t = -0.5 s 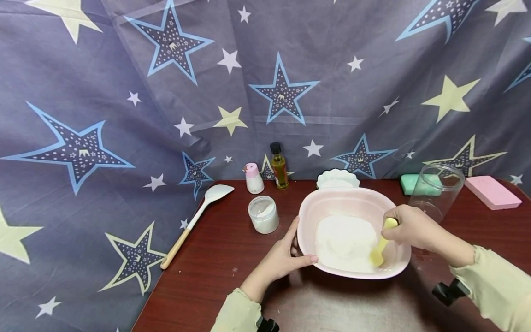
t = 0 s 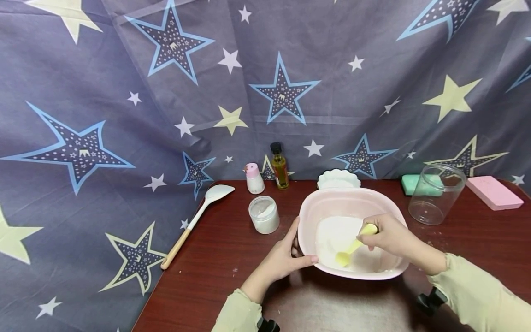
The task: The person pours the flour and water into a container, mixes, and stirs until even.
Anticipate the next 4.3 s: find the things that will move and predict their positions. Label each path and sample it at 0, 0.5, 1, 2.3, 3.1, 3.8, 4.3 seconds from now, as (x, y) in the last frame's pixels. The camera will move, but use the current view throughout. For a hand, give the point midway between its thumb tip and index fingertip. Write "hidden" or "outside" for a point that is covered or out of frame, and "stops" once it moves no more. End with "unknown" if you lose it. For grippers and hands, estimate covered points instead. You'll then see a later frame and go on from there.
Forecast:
yellow plastic spoon: (356, 245) (343, 228) (365, 219) (381, 246) (341, 234) (361, 214) (384, 222)
right hand: (355, 239) (344, 228) (365, 219) (378, 242) (341, 229) (360, 213) (383, 221)

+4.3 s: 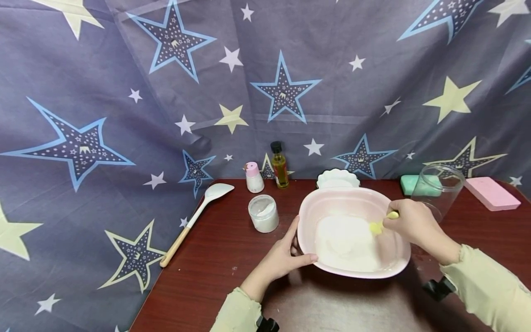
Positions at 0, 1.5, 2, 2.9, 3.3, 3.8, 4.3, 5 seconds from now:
yellow plastic spoon: (383, 222) (339, 237) (343, 222) (367, 214) (369, 215) (376, 214) (448, 209) (441, 256)
right hand: (382, 222) (340, 234) (346, 223) (368, 217) (368, 218) (377, 212) (451, 213) (442, 272)

